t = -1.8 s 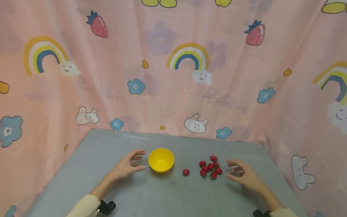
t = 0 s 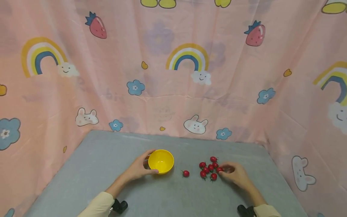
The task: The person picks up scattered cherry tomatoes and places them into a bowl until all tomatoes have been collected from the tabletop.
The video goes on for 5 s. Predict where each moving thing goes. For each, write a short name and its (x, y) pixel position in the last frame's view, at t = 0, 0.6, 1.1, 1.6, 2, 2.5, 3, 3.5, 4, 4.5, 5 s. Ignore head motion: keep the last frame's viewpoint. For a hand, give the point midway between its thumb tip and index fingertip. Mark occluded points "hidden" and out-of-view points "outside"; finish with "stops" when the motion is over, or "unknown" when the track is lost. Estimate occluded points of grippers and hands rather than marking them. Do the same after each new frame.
red cherry tomato: (220, 170) (221, 162) (206, 158) (190, 157) (180, 157) (172, 158) (156, 166) stops
right hand: (223, 169) (225, 162) (210, 159) (194, 158) (185, 157) (177, 158) (179, 158) (195, 158) (211, 161) (220, 170) (218, 176)

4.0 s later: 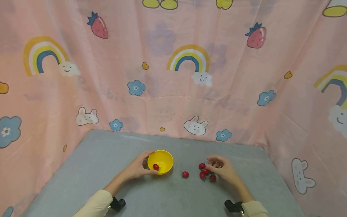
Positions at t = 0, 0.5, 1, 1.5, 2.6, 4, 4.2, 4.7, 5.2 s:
red cherry tomato: (213, 178) (213, 178) (213, 178) (213, 178) (216, 175) (196, 160) (192, 157) (185, 155) (177, 154)
right hand: (211, 162) (220, 171) (217, 177) (216, 177) (218, 174) (200, 160) (197, 159) (190, 155) (181, 155)

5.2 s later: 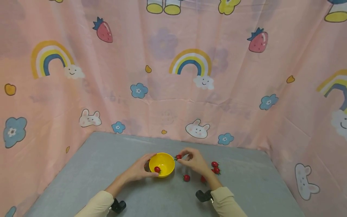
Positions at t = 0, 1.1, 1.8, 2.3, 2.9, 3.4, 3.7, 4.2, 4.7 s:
red cherry tomato: (178, 157) (165, 166) stops
right hand: (183, 158) (178, 160) (196, 161) (210, 164) (223, 169) (220, 169) (220, 170) (220, 169) (223, 167)

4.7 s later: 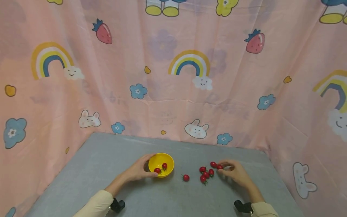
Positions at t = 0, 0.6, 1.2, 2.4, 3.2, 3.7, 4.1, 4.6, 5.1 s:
red cherry tomato: (220, 168) (214, 164) (204, 161) (184, 159) (174, 160) (162, 164) stops
right hand: (222, 166) (217, 163) (208, 161) (188, 158) (178, 159) (177, 160) (187, 160) (206, 161) (218, 160)

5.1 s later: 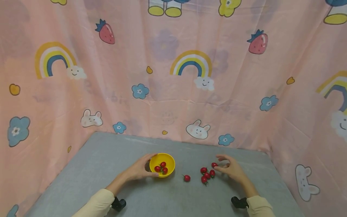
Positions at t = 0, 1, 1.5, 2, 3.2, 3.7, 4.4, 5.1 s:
red cherry tomato: (215, 165) (214, 165) (215, 164) (217, 163) (210, 159) (200, 158) (187, 158) (177, 158)
right hand: (220, 161) (217, 163) (217, 163) (219, 163) (213, 159) (203, 159) (190, 158) (180, 158)

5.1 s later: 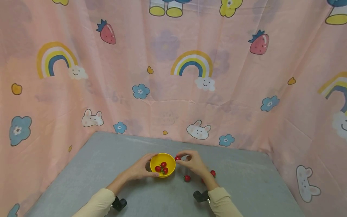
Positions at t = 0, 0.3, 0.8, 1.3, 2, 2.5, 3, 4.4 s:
red cherry tomato: (177, 159) (174, 159) (167, 168) stops
right hand: (181, 158) (177, 159) (179, 158) (191, 160) (212, 164) (217, 170) (216, 173) (218, 169)

